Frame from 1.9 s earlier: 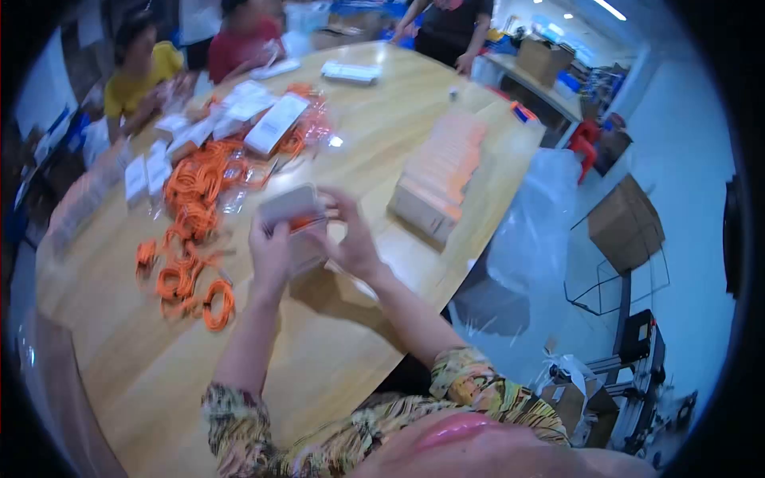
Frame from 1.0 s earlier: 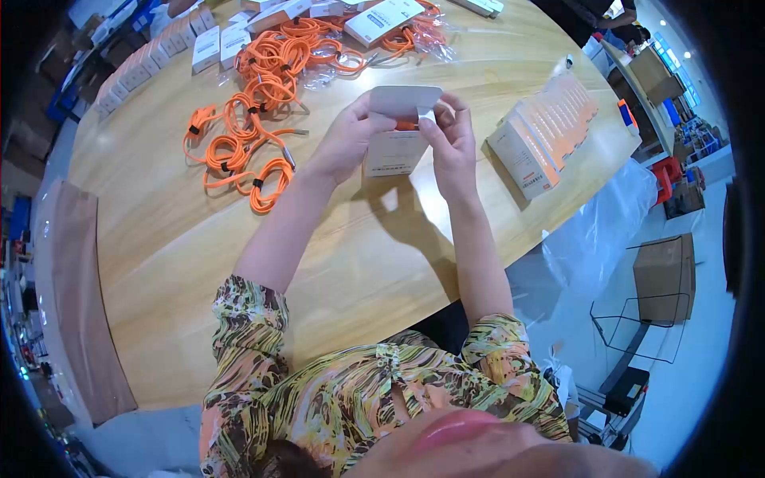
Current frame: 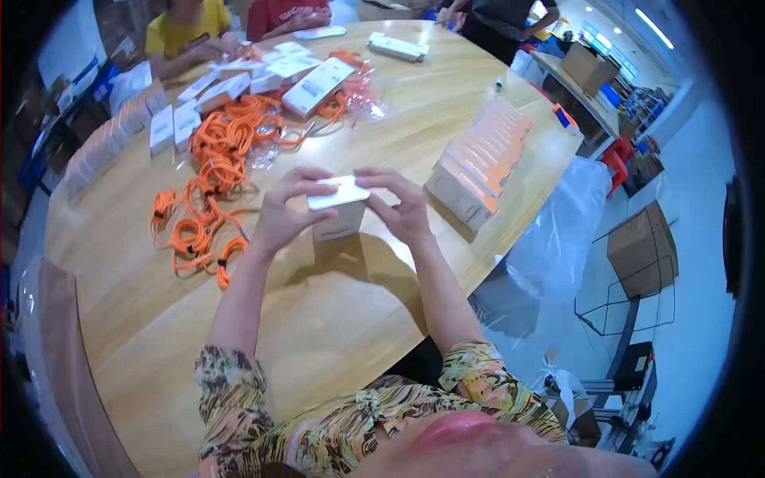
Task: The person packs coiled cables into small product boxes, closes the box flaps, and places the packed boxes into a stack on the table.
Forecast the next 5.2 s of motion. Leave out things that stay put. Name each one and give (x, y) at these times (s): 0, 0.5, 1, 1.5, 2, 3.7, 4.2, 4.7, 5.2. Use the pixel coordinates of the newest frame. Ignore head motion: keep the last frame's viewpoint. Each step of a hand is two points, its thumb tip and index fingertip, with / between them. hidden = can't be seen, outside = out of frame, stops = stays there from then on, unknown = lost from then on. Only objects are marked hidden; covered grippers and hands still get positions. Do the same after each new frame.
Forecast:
white and orange product box: (338, 209) (341, 209) (342, 210) (439, 202) (456, 212) stops
left hand: (332, 209)/(335, 194) (336, 192)/(328, 175) (337, 207)/(338, 180) (346, 219)/(327, 182) (338, 219)/(327, 190) (321, 261)/(319, 258) (335, 251)/(339, 246) (353, 218)/(354, 224) (361, 232)/(374, 241)
right hand: (362, 202)/(360, 184) (358, 197)/(356, 176) (352, 204)/(352, 180) (437, 204)/(438, 175) (372, 189)/(359, 167) (306, 286)/(300, 276) (305, 282)/(300, 274) (298, 178)/(302, 136) (303, 264)/(292, 254)

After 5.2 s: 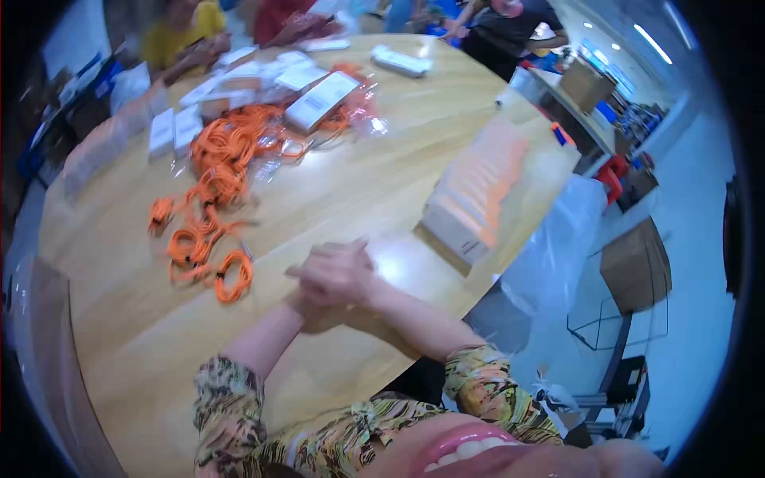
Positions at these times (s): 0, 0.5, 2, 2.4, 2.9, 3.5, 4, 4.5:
coiled orange cable: (201, 215) (201, 215) (201, 215) (198, 227) (194, 242) (340, 277) (338, 239) (363, 233)
left hand: (363, 250)/(375, 259) (403, 258)/(407, 265) (309, 200)/(304, 202) (208, 195)/(186, 206) (193, 189)/(191, 170) (334, 239)/(324, 237) (313, 197)/(311, 203) (329, 215)/(333, 208)
right hand: (306, 281)/(295, 271) (302, 289)/(294, 281) (312, 262)/(309, 260) (322, 259)/(320, 257) (324, 266)/(320, 262) (338, 253)/(338, 213) (338, 240)/(325, 206) (337, 229)/(326, 216)

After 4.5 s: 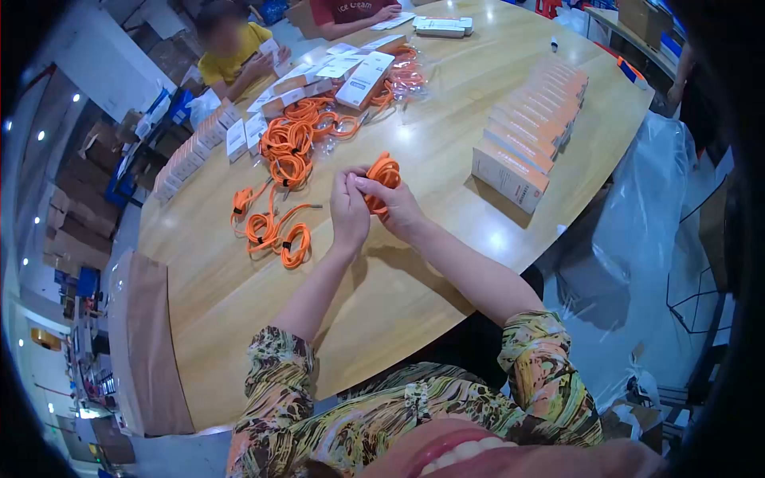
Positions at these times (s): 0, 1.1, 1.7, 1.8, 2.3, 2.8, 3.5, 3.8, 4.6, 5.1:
white and orange product box: (365, 79) (365, 79) (370, 74) (374, 71) (378, 181) (399, 164) (389, 168) (389, 167) (366, 159) (344, 196)
coiled orange cable: (381, 183) (398, 171) (392, 181) (390, 184) (413, 142) (437, 135) (426, 137) (426, 135) (385, 147) (344, 184)
left hand: (350, 172)/(358, 167) (376, 184)/(374, 152) (369, 102)/(345, 85) (379, 91)/(360, 89) (343, 162)/(336, 162) (405, 197)/(386, 154) (397, 188)/(372, 143) (398, 185)/(374, 142) (398, 180)/(343, 130) (377, 189)/(337, 150)
right hand: (360, 183)/(354, 175) (385, 183)/(385, 177) (406, 197)/(392, 174) (404, 203)/(389, 179) (396, 150)/(402, 138) (432, 122)/(433, 124) (423, 122)/(419, 117) (425, 120)/(431, 113) (377, 177)/(389, 122) (347, 203)/(356, 142)

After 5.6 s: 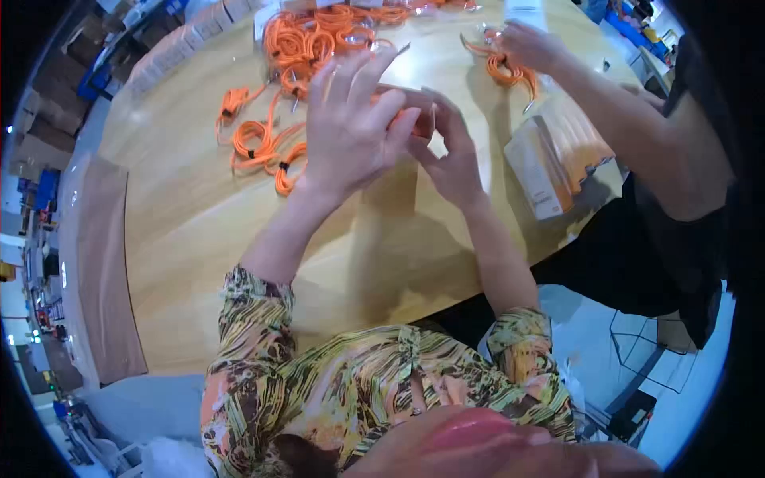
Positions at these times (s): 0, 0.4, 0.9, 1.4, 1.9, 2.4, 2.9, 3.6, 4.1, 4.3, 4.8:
white and orange product box: (412, 123) (411, 138) (415, 134) (419, 125) (406, 119) (418, 119) (423, 114) (424, 136) (422, 128) (433, 125) (426, 132)
coiled orange cable: (404, 114) (408, 103) (414, 102) (429, 93) (416, 94) (434, 97) hidden hidden hidden hidden hidden
left hand: (408, 113)/(393, 104) (423, 115)/(414, 97) (420, 112)/(423, 82) (434, 106)/(434, 77) (406, 106)/(402, 78) (419, 110)/(428, 84) (432, 122)/(435, 86) (413, 110)/(424, 94) (413, 119)/(410, 87) (427, 106)/(417, 73) (421, 124)/(424, 98)
right hand: (404, 147)/(423, 97) (413, 140)/(436, 91) (414, 139)/(439, 86) (426, 132)/(449, 81) (422, 139)/(441, 88) (432, 124)/(453, 81) (438, 128)/(458, 93) (456, 114)/(453, 97) (445, 122)/(451, 102) (454, 114)/(457, 95) (443, 124)/(452, 96)

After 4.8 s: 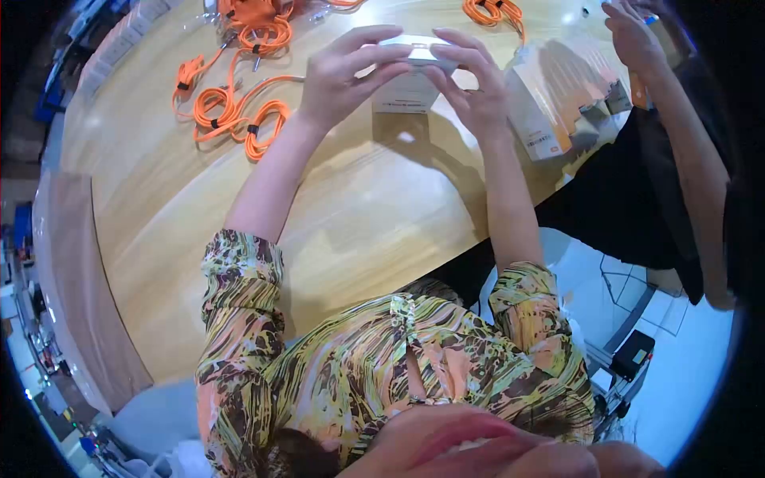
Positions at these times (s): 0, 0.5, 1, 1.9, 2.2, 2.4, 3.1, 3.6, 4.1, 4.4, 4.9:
white and orange product box: (404, 81) (512, 108) (507, 127) stops
coiled orange cable: hidden (240, 3) (238, 11) (417, 70) (443, 74) (465, 64) (372, 30) (389, 49) (454, 116) (431, 118) (461, 96)
left hand: (398, 74)/(400, 45) (369, 59)/(356, 37) (270, 39)/(272, 30) (396, 74)/(397, 50) (429, 46)/(422, 24) (441, 29)/(451, 23) outside/(376, 16) (357, 2)/(368, 26) (444, 99)/(439, 113) (418, 119)/(418, 110) (450, 130)/(451, 63)
right hand: (423, 72)/(433, 42) (513, 101)/(525, 69) (390, 104)/(384, 85) (384, 104)/(424, 42) (405, 108)/(411, 35) (409, 94)/(406, 37) (394, 84)/(389, 64) (387, 89)/(393, 68) (441, 53)/(421, 48) (425, 71)/(409, 84) (473, 53)/(446, 61)

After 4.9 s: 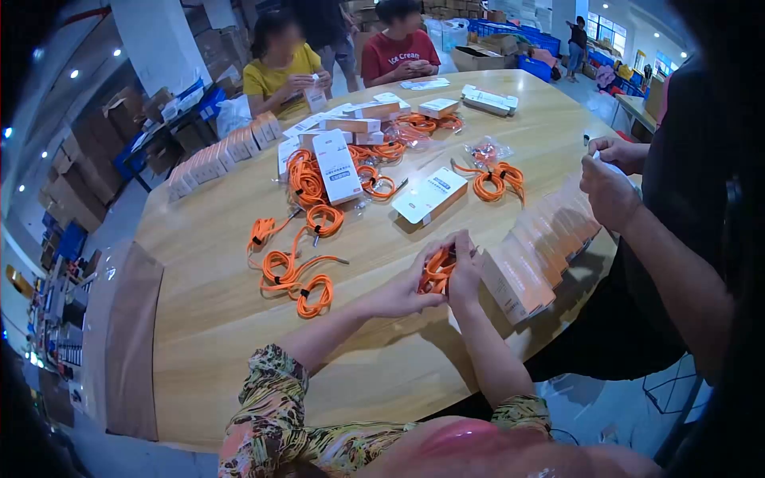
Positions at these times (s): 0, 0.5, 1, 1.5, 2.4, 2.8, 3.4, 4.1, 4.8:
white and orange product box: (337, 166) (337, 166) (337, 166) (337, 166) (326, 157) (403, 201) (403, 237) (387, 256) (383, 270)
coiled orange cable: (438, 272) (411, 260) (425, 277) (471, 255) (451, 260) (467, 247) (460, 258) (427, 244) (388, 242)
left hand: (442, 297)/(444, 246) (414, 265)/(424, 260) (428, 284)/(435, 284) (455, 305)/(463, 291) (358, 184)/(319, 168) (370, 230)/(377, 216) (414, 273)/(393, 220) (412, 270)/(396, 222) (403, 269)/(374, 227)
right hand: (461, 235)/(442, 245) (420, 248)/(420, 223) (422, 253)/(411, 246) (456, 239)/(464, 237) (430, 250)/(443, 240) (450, 230)/(459, 224) (463, 245)/(467, 235) (416, 240)/(435, 199) (392, 244)/(400, 214)

